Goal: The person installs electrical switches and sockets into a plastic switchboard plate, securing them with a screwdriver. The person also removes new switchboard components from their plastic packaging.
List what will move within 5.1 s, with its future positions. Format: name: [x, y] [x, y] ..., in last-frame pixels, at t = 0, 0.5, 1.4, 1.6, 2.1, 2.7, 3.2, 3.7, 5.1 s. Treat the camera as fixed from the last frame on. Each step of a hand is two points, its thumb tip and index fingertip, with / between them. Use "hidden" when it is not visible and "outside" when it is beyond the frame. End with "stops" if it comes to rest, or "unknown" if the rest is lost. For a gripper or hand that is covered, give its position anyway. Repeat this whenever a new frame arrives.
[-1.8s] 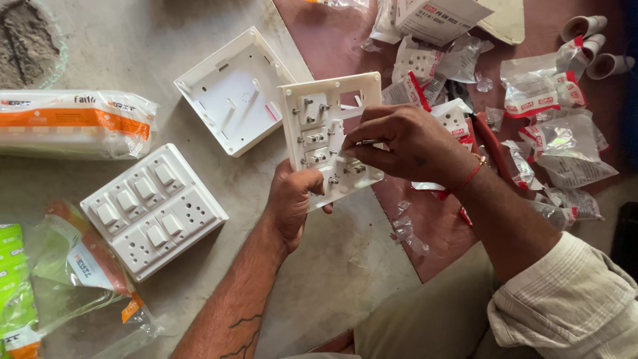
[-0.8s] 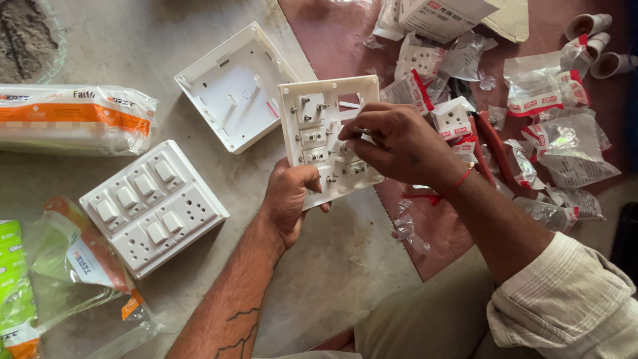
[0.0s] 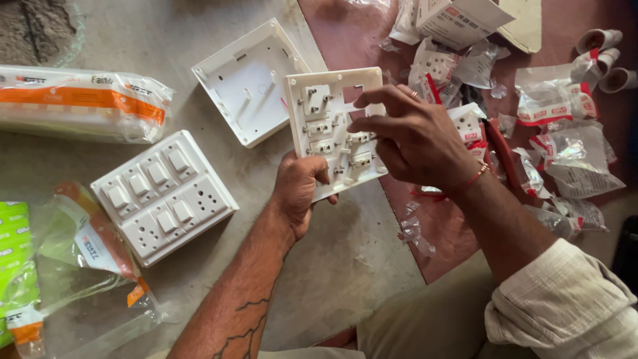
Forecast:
white switchboard plate with two empty slots: [337, 134] [332, 137] [329, 131] [330, 130] [335, 131] [346, 118] [323, 115] [321, 112] [342, 151]
yellow tester screwdriver: hidden hidden hidden hidden hidden [432, 149] [423, 138] [415, 127] [418, 117]
left hand: [326, 170]/[336, 164] [322, 174]/[332, 164] [324, 168]/[334, 161] [325, 165]/[335, 158] [328, 167]/[335, 163] [330, 159]/[336, 138] [307, 166]/[324, 155] [306, 165]/[319, 135] [329, 153]/[332, 125]
right hand: [383, 136]/[354, 129] [386, 142]/[351, 132] [385, 141]/[349, 134] [381, 139]/[350, 132] [384, 140]/[356, 134] [437, 59]/[388, 114] [391, 103]/[383, 117] [373, 133]/[364, 141] [389, 127]/[368, 123]

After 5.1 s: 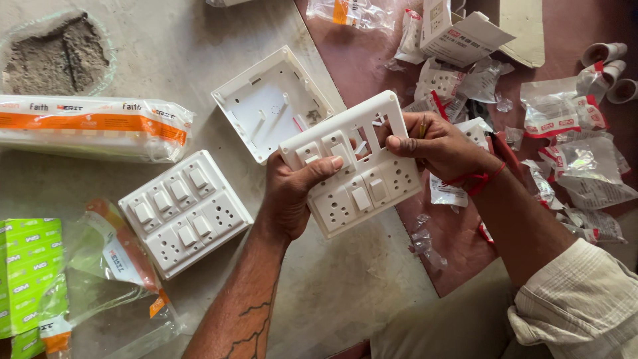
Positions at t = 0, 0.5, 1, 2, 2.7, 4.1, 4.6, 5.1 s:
white switchboard plate with two empty slots: [351, 165] [347, 169] [341, 184] [342, 186] [347, 186] [347, 187] [347, 188] [350, 217]
yellow tester screwdriver: [423, 132] [403, 140] [394, 142] [385, 162] [389, 159] [390, 161] [392, 165] [404, 219]
left hand: [338, 166]/[341, 141] [338, 166]/[337, 143] [340, 169]/[335, 157] [345, 168]/[336, 149] [356, 171]/[344, 148] [355, 174]/[342, 149] [354, 173]/[346, 151] [360, 201]/[349, 183]
right hand: [395, 142]/[375, 138] [382, 148]/[369, 149] [387, 147]/[370, 127] [375, 174]/[379, 157] [379, 170]/[407, 173] [381, 176]/[399, 159] [372, 169]/[387, 167] [387, 229]/[408, 208]

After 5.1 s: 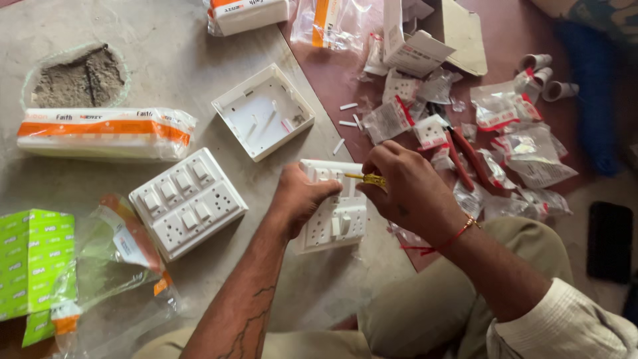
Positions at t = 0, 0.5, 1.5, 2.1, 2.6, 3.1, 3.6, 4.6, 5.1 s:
white switchboard plate with two empty slots: [333, 203] [339, 221] [345, 216] [346, 218] [352, 215] [345, 214] [341, 215] [328, 199] [331, 198]
yellow tester screwdriver: [369, 178] [369, 199] [361, 188] [363, 190] [369, 190] [358, 189] [354, 193] [343, 187] [349, 182]
left hand: [339, 187]/[330, 176] [344, 203]/[336, 189] [348, 198]/[340, 187] [351, 203]/[341, 187] [356, 198]/[349, 188] [349, 199]/[343, 187] [345, 201]/[340, 187] [321, 201]/[319, 180] [310, 197]/[320, 181]
right hand: [357, 186]/[372, 172] [365, 210]/[378, 202] [363, 205]/[381, 196] [363, 192]/[391, 206] [370, 201]/[392, 200] [381, 200]/[385, 196] [355, 198]/[375, 207] [331, 203]/[338, 191] [340, 196]/[338, 187]

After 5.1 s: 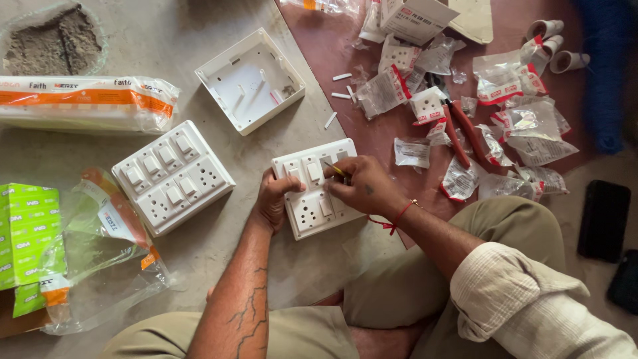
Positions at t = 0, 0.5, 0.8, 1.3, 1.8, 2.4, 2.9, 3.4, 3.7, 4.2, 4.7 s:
white switchboard plate with two empty slots: [319, 187] [320, 188] [314, 183] [315, 178] [320, 180] [329, 183] [332, 186] [330, 186] [331, 185] [327, 184] [323, 182]
yellow tester screwdriver: [338, 171] [336, 172] [351, 155] [340, 173] [317, 186] [324, 191] [321, 198] [330, 195] [326, 194] [322, 193] [320, 187]
left hand: [297, 186]/[308, 169] [306, 188]/[311, 172] [296, 183]/[301, 169] [302, 185]/[305, 168] [308, 183]/[309, 166] [319, 186]/[320, 170] [323, 188]/[323, 173] [323, 190]/[324, 172] [323, 190]/[324, 174] [321, 189]/[322, 174] [317, 192]/[318, 174]
right hand: [328, 186]/[327, 176] [326, 189]/[328, 177] [353, 167]/[339, 146] [332, 178]/[333, 167] [329, 197]/[324, 191] [326, 204]/[344, 200] [322, 210]/[341, 202] [320, 199]/[336, 183] [323, 199]/[344, 195] [321, 204]/[341, 197] [330, 201]/[334, 189]

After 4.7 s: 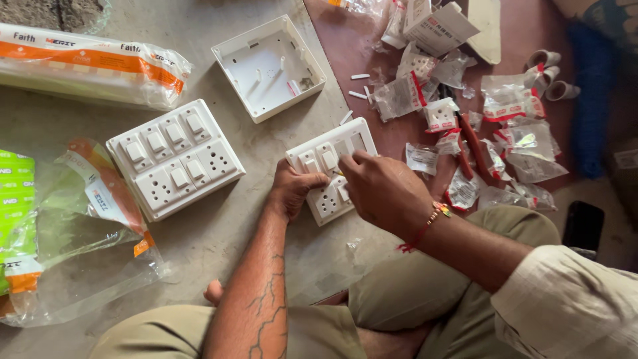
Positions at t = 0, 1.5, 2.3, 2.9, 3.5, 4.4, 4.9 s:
white switchboard plate with two empty slots: [333, 171] [336, 163] [341, 164] stops
yellow tester screwdriver: [340, 174] hidden [361, 173] [359, 171] [358, 170] [354, 174] [356, 174]
left hand: [327, 180]/[327, 162] [318, 170]/[329, 150] [327, 167]/[340, 151] [341, 175]/[348, 152] [340, 177]/[347, 153] [335, 177]/[340, 152] [337, 177]/[341, 150]
right hand: [349, 188]/[353, 177] [362, 179]/[359, 170] [370, 188]/[372, 166] [376, 185]/[374, 176] [359, 171]/[382, 183] [374, 185]/[383, 182] [372, 190]/[373, 182]

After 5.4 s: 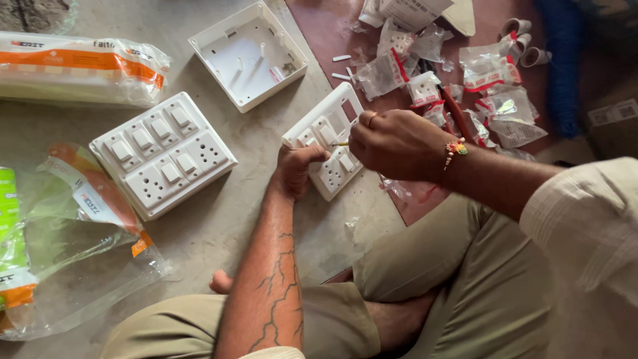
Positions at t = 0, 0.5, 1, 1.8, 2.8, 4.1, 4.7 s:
white switchboard plate with two empty slots: [327, 141] [329, 140] [333, 147] [332, 149] [310, 168] [318, 168] [316, 173]
yellow tester screwdriver: [343, 145] [347, 148] [358, 146] [349, 148] [351, 158] [338, 160] [335, 161]
left hand: [324, 153]/[326, 131] [324, 153]/[329, 130] [324, 152]/[339, 132] [322, 149]/[336, 129] [306, 165]/[310, 160] [317, 167]/[321, 158] [316, 168]/[320, 161]
right hand: [369, 154]/[371, 149] [348, 150]/[361, 153] [349, 151]/[374, 156] [357, 146]/[375, 154] [340, 164]/[348, 158] [343, 164]/[364, 167] [343, 166]/[360, 168]

